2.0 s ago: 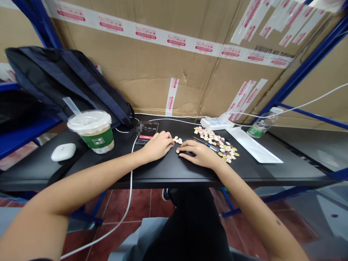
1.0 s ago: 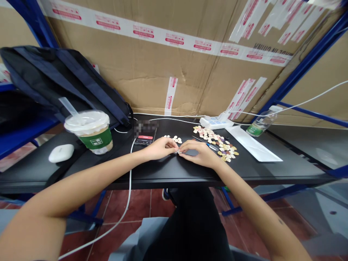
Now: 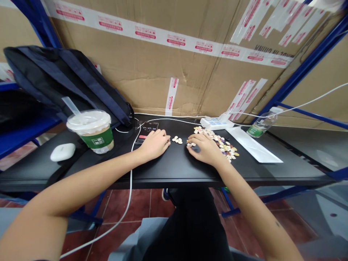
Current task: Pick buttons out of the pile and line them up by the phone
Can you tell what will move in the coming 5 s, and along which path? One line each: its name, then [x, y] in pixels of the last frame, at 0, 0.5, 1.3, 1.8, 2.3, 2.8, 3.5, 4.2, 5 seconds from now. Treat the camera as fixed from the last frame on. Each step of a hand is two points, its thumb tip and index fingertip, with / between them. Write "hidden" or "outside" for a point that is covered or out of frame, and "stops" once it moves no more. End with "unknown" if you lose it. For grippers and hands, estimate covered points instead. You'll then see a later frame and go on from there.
small pale patterned button: hidden hidden hidden hidden [180, 140] [180, 140] [179, 151] [182, 148] hidden
left hand: [170, 142]/[168, 142] [180, 159]/[181, 160] [179, 152]/[182, 152] [182, 154]/[184, 156] [171, 143]/[171, 141] [170, 146]/[168, 146] [179, 151]/[178, 149] [174, 143]/[175, 142] [179, 157]/[180, 156]
right hand: [189, 147]/[186, 145] [184, 154]/[183, 156] [183, 156]/[179, 147] [183, 157]/[180, 148] [187, 150]/[188, 151] [184, 146]/[180, 142] [183, 153]/[180, 152] [185, 151]/[183, 151] [183, 150]/[177, 146]

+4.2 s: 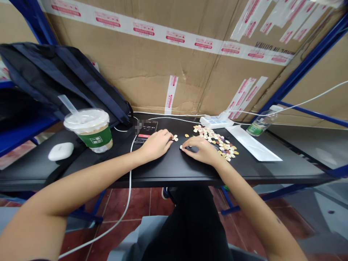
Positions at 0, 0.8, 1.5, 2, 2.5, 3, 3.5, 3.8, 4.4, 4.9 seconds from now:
small pale patterned button: hidden hidden hidden hidden hidden [173, 138] [173, 138] [174, 142] [177, 149] [179, 150]
left hand: [173, 142]/[174, 141] [178, 156]/[179, 155] [179, 154]/[179, 151] [178, 148]/[178, 145] [178, 151]/[181, 153] [171, 139]/[174, 138] [168, 143]/[167, 143] [173, 148]/[173, 150] [176, 149]/[176, 147] [180, 151]/[177, 147]
right hand: [185, 149]/[182, 150] [182, 149]/[176, 144] [182, 150]/[177, 151] [182, 150]/[179, 145] [180, 154]/[179, 146] [182, 150]/[181, 149] [180, 149]/[176, 139] [178, 150]/[173, 142] [181, 153]/[177, 152] [181, 153]/[178, 151]

